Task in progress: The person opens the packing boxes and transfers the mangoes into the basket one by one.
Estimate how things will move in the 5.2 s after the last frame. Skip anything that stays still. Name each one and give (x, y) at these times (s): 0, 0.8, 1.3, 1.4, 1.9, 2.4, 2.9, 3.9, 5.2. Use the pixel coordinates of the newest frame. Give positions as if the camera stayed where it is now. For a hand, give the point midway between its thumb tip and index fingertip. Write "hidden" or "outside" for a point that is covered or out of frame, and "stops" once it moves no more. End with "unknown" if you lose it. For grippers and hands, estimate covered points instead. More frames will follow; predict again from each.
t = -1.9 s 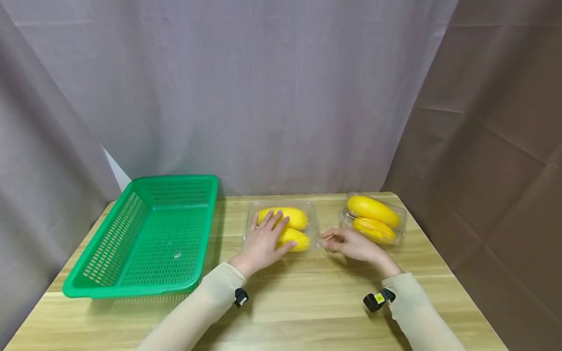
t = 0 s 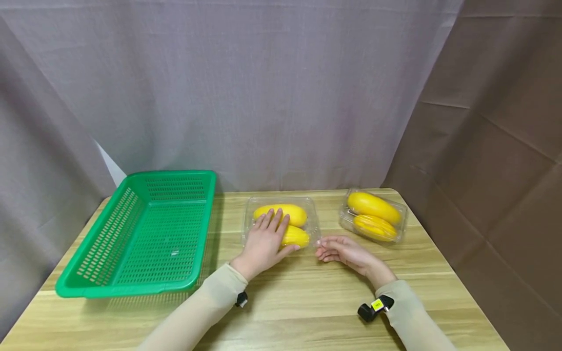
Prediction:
left hand: (302, 230) (303, 230) (302, 227) (302, 226) (301, 218) (299, 212) (297, 205) (304, 226) (270, 252)
right hand: (327, 245) (327, 246) (327, 248) (327, 248) (328, 247) (328, 247) (330, 247) (332, 240) (340, 239)

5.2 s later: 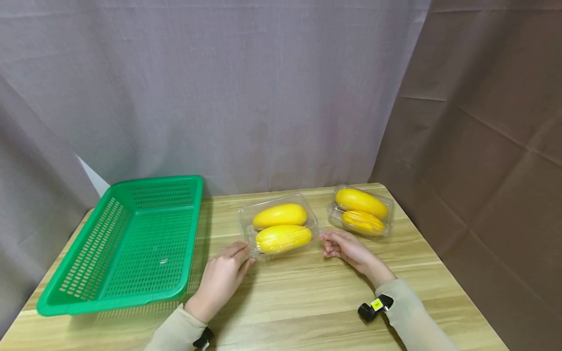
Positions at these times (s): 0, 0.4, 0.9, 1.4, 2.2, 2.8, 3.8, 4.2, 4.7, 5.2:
left hand: (262, 253) (262, 253) (263, 253) (264, 253) (264, 253) (264, 253) (269, 240) stops
right hand: (331, 237) (327, 243) (293, 256) (279, 255) stops

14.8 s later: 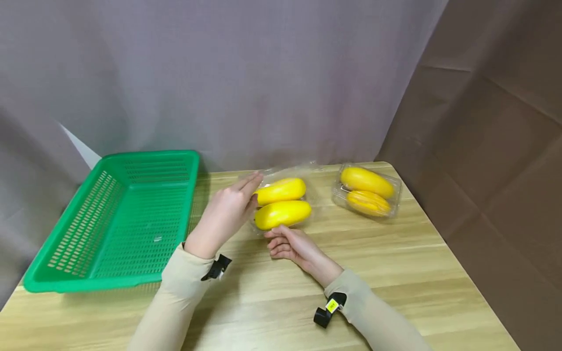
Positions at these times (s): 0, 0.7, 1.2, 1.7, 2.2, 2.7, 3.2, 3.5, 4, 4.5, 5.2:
left hand: (266, 186) (249, 154) (251, 163) (259, 189) (257, 193) (257, 193) (257, 193) (257, 194) (262, 192) (288, 210) (291, 217)
right hand: (277, 233) (276, 235) (275, 235) (274, 236) (280, 240) (330, 197) (328, 200) stops

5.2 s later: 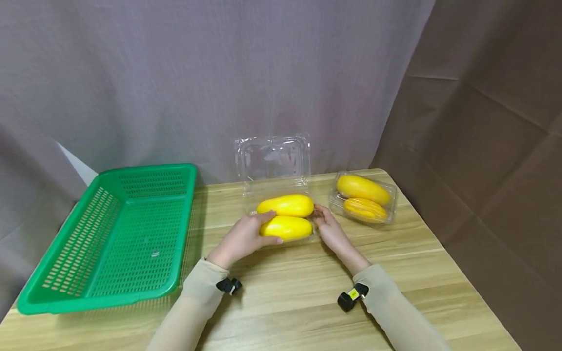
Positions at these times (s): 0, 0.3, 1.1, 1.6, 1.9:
yellow mango: (283, 228) (283, 228) (286, 215) (293, 200) (294, 189)
left hand: (289, 225) (289, 226) (288, 214) (297, 201) (296, 188)

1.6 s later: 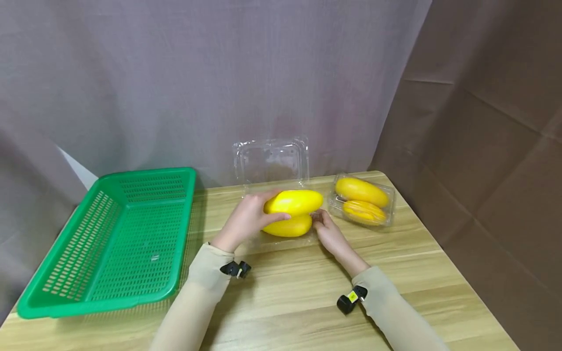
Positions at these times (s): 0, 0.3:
yellow mango: (292, 203) (293, 191)
left hand: (296, 203) (295, 190)

